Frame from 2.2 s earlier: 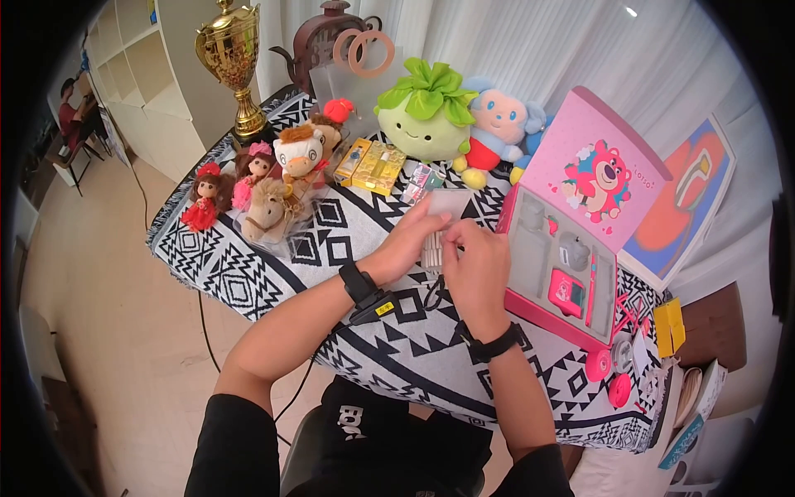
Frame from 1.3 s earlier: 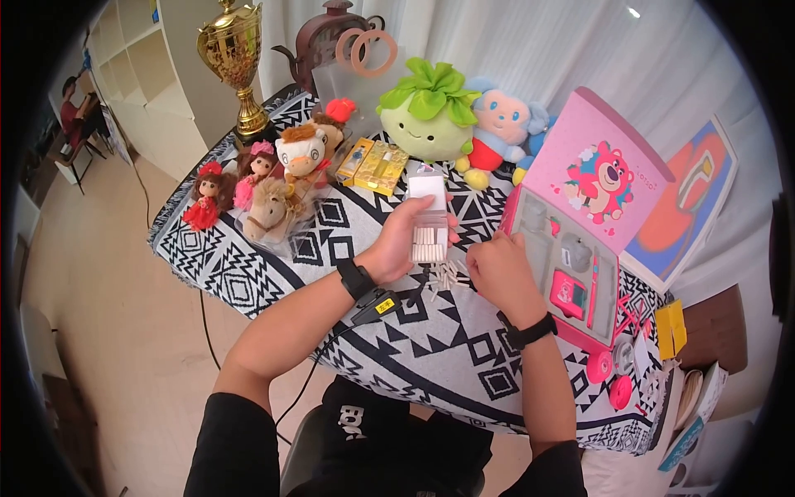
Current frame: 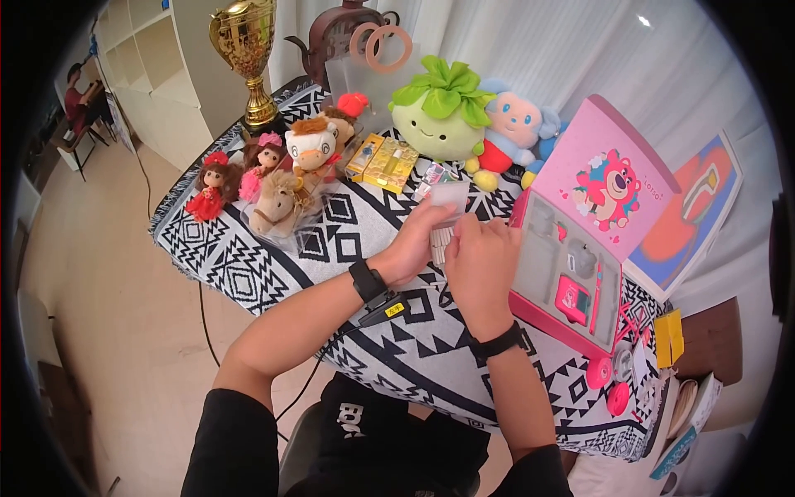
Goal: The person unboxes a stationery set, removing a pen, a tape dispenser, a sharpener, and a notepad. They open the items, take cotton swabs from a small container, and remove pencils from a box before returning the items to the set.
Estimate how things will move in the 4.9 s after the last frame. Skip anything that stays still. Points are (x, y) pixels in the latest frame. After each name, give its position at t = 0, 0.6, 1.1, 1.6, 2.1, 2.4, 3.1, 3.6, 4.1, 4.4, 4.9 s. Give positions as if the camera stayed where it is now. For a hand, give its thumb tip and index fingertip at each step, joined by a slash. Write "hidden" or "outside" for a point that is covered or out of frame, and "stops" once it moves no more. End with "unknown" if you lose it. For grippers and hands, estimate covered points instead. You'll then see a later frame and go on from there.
right hand: (458, 238)/(461, 235) (490, 257)/(489, 255) (480, 258)/(479, 256) (452, 240)/(456, 240) (476, 238)/(477, 229) (489, 263)/(487, 259) (480, 274)/(474, 270) (462, 238)/(466, 232) (471, 242)/(472, 236) (490, 253)/(492, 249) (480, 281)/(478, 283)

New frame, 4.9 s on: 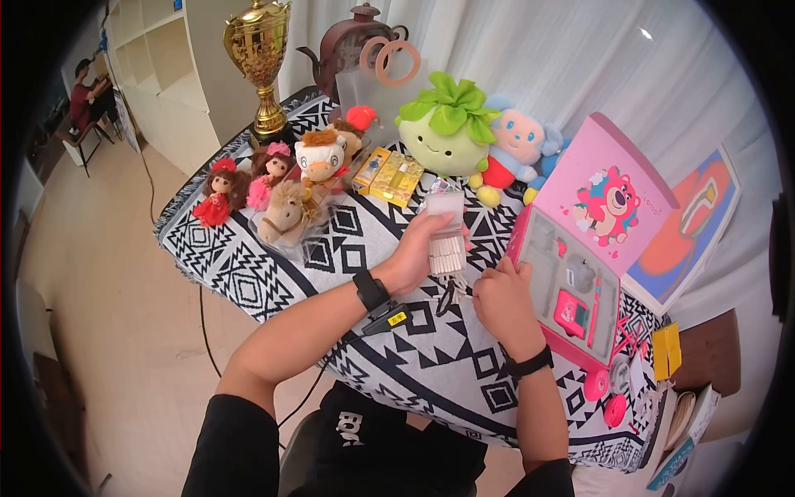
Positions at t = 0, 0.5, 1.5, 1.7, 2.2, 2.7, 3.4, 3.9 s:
left hand: (446, 210)/(462, 211) (429, 204)/(451, 204) (447, 219)/(463, 212) (448, 221)/(464, 212) (450, 221)/(464, 212) (451, 221)/(462, 212) (451, 222)/(465, 213) (440, 206)/(457, 204)
right hand: (482, 295)/(479, 296) (487, 269)/(491, 263) (462, 265)/(469, 262) (463, 266)/(469, 262) (460, 275)/(465, 270) (460, 278)/(462, 263) (465, 285)/(466, 268) (491, 283)/(490, 280)

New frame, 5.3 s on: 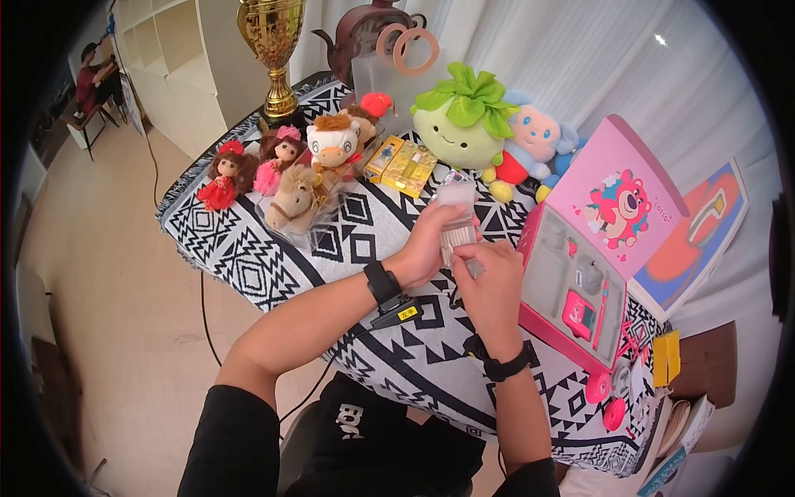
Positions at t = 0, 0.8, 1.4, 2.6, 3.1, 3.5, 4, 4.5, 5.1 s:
right hand: (455, 260)/(458, 255) (486, 285)/(487, 282) (473, 290)/(476, 289) (471, 290)/(472, 288) (470, 290)/(472, 287) (476, 288)/(480, 281) (459, 258)/(464, 251) (461, 253)/(464, 249) (469, 259)/(456, 244)

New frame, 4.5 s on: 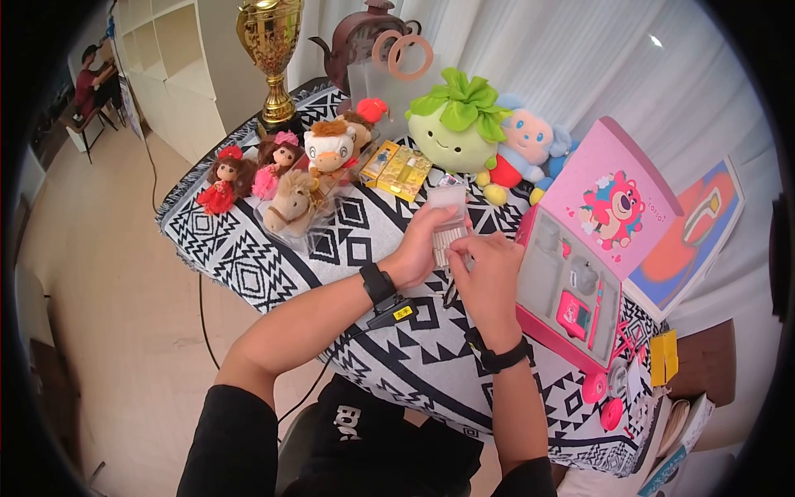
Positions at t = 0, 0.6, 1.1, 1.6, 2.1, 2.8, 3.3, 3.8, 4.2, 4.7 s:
clear plastic cotton swab box: (448, 230) (450, 229) (443, 220) (440, 219) (440, 218) (445, 224) (445, 224) (438, 215) stops
left hand: (448, 203)/(465, 200) (448, 206)/(467, 202) (441, 193)/(459, 191) (440, 193)/(457, 190) (440, 193)/(454, 189) (446, 200)/(456, 195) (446, 201)/(457, 198) (435, 188)/(452, 183) stops
right hand: (455, 255)/(457, 251) (463, 261)/(450, 246) (490, 257)/(487, 247) (478, 280)/(477, 276) (465, 273)/(468, 265) (456, 253)/(459, 249) (469, 251)/(471, 245) (470, 282)/(468, 281) (463, 286)/(456, 279) (462, 289)/(461, 286)

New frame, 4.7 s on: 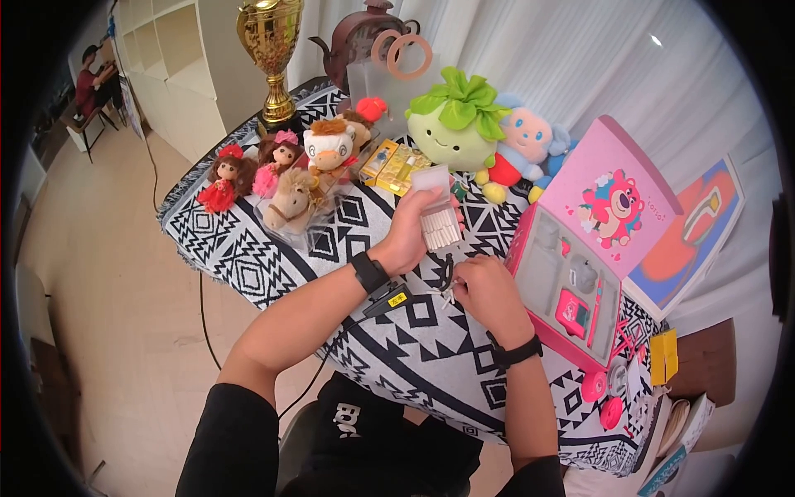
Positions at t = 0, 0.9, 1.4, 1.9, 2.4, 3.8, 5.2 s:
clear plastic cotton swab box: (436, 211) (437, 214) (437, 215) (440, 216) (445, 221) stops
right hand: (461, 286)/(460, 283) (458, 293)/(454, 291) (461, 289)/(462, 289) (476, 270)/(481, 265) (457, 246)/(456, 240) (462, 240)/(463, 233) (446, 245)/(448, 242)

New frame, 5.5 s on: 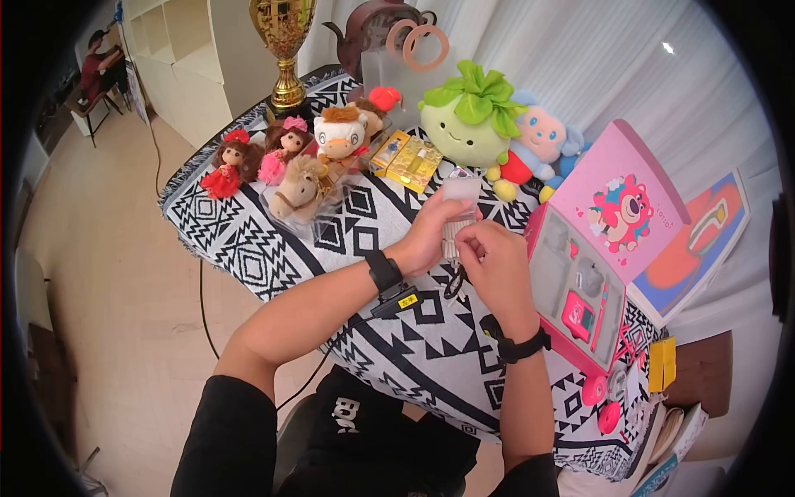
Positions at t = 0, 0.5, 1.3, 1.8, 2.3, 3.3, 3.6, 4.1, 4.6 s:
clear plastic cotton swab box: (460, 221) (458, 219) (459, 220) (441, 197) (444, 201) (462, 220) (461, 221) (445, 201) (447, 203)
left hand: (462, 198)/(476, 191) (460, 197)/(474, 190) (459, 196)/(476, 192) (437, 169)/(456, 167) (443, 174)/(460, 173) (462, 197)/(478, 191) (463, 199)/(476, 192) (441, 172)/(462, 171) (444, 175)/(464, 174)
right hand: (462, 245)/(466, 241) (459, 238)/(464, 232) (459, 246)/(456, 234) (478, 285)/(479, 283) (461, 295)/(463, 290) (459, 237)/(464, 234) (463, 243)/(466, 236) (469, 274)/(471, 271) (466, 275)/(465, 266)

